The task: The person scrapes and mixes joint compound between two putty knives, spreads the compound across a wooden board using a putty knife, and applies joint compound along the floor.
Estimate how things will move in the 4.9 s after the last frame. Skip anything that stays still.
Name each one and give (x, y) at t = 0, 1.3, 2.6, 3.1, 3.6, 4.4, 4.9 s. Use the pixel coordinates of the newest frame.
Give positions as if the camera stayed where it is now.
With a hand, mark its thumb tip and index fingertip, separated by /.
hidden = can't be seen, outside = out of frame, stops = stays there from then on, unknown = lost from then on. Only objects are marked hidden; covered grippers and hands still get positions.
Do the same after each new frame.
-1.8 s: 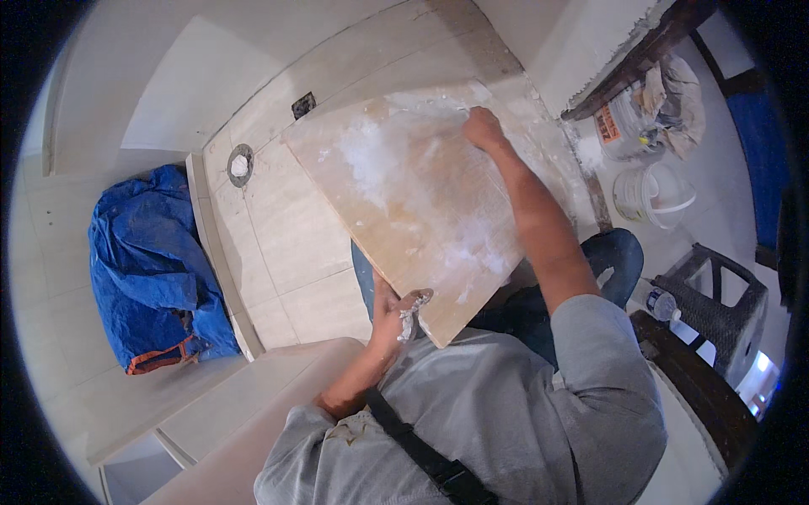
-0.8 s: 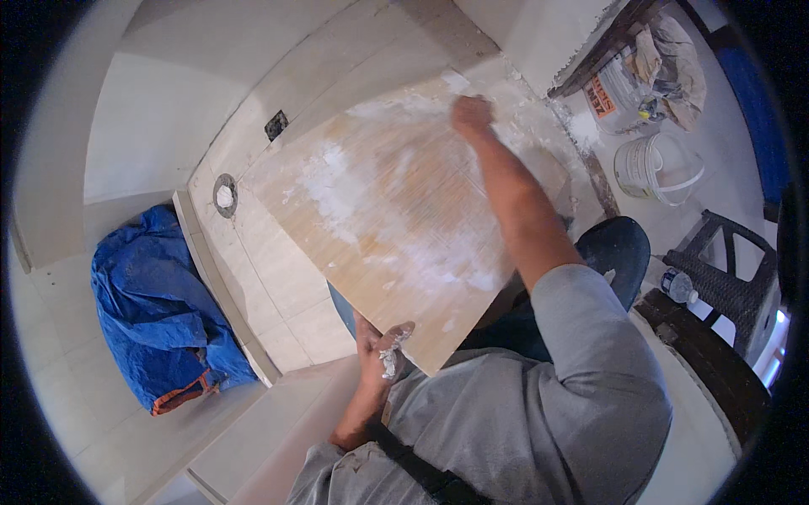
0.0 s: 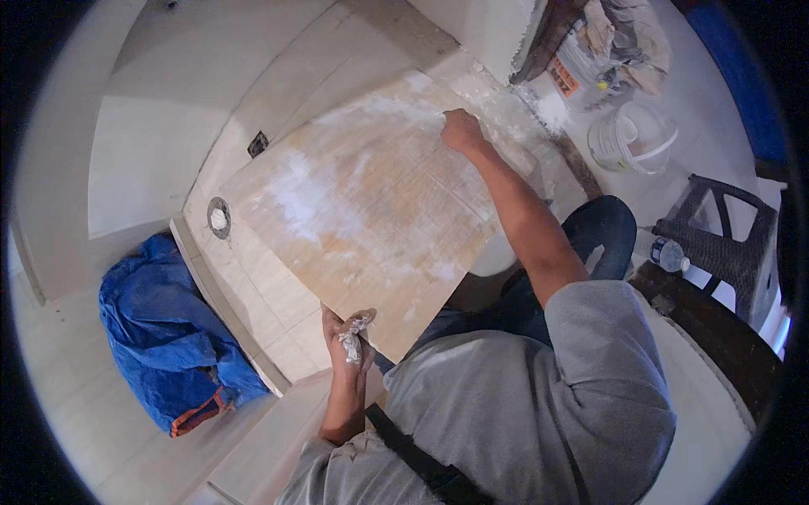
wooden board: (377, 208) (379, 203) (375, 208) (376, 205) (367, 202) (337, 183) (327, 177)
wide putty knife: (450, 115) (506, 141) (414, 99) (334, 151) (469, 111) (475, 137) (445, 151)
left hand: (347, 309)/(331, 286) (321, 304)/(328, 288) (334, 311)/(331, 293) (352, 324)/(332, 296) (334, 301)/(324, 291) (239, 248)/(241, 240) (226, 236)/(229, 230)
right hand: (448, 131)/(444, 120) (507, 156)/(502, 140) (403, 116)/(405, 111) (318, 168)/(316, 151) (462, 126)/(463, 117) (476, 149)/(477, 140) (444, 161)/(447, 150)

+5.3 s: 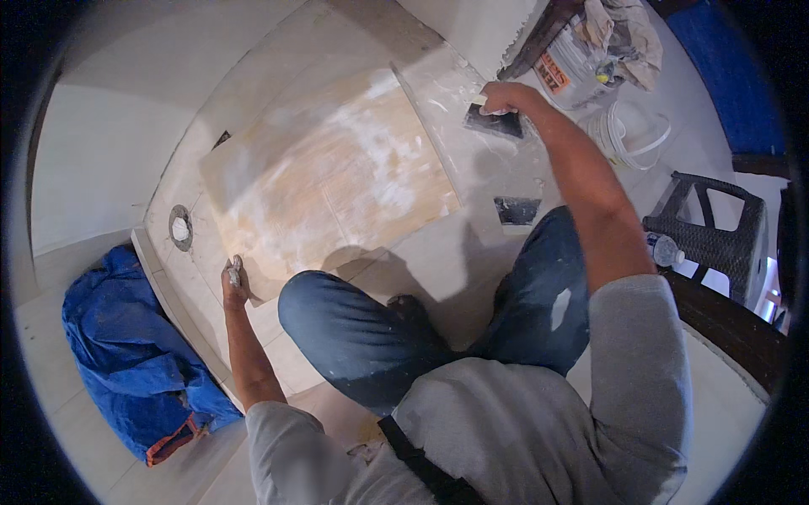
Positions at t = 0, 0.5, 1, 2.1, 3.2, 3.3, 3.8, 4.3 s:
wooden board: (326, 179) (341, 179) (362, 210) stops
wide putty knife: (493, 119) (508, 136) (483, 113) (475, 159) (484, 149) (484, 150) (495, 177) (496, 169)
dark-bladed putty knife: (516, 212) (516, 212) (516, 212) (516, 213) (508, 181) (506, 181) (534, 135) (535, 195)
left hand: (233, 254)/(237, 253) (265, 260)/(268, 262) (455, 146)/(450, 152) (458, 164)/(466, 165) (467, 153)/(461, 150) (467, 154)/(461, 151) (484, 177)/(487, 182) (481, 170)/(486, 172)
right hand: (482, 112)/(486, 99) (508, 125)/(506, 125) (493, 126)/(489, 114) (518, 230)/(515, 210) (532, 194)/(518, 176) (532, 191)/(518, 173) (549, 122)/(544, 124) (543, 191)/(537, 188)

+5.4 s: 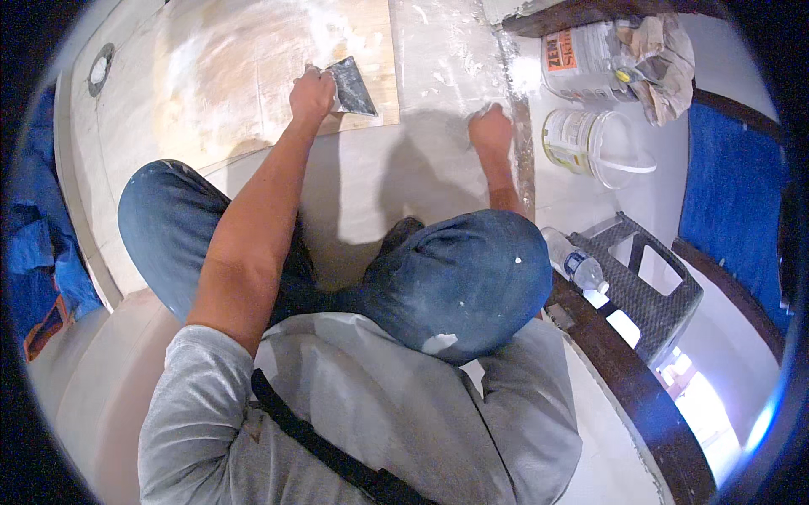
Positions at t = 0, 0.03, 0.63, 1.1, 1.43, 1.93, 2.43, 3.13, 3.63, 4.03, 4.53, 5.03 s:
wide putty knife: (348, 88) (349, 90) (352, 93) (348, 97) (349, 96) (350, 100) (354, 94) (441, 56) (370, 65) (365, 90) (371, 95) (349, 94)
dark-bladed putty knife: (485, 111) (484, 110) (447, 165) (382, 178) (447, 122) (349, 173) (484, 106) (510, 96) (540, 97) (532, 78) (533, 80) (495, 49)
left hand: (330, 75)/(315, 75) (330, 75)/(316, 75) (331, 81)/(327, 82) (323, 85)/(316, 81) (329, 85)/(321, 78) (333, 83)/(325, 88) (339, 77)/(336, 74) (421, 41)/(419, 44) (352, 56)/(340, 54) (346, 79)/(331, 62) (356, 83)/(341, 63) (330, 86)/(320, 63)
right hand: (481, 118)/(497, 114) (484, 113)/(500, 108) (466, 162)/(459, 149) (398, 173)/(398, 163) (456, 116)/(461, 100) (356, 168)/(360, 153) (495, 106)/(499, 105) (518, 114)/(520, 101) (547, 108)/(556, 101) (540, 78)/(542, 79) (538, 83)/(539, 83) (503, 57)/(504, 58)

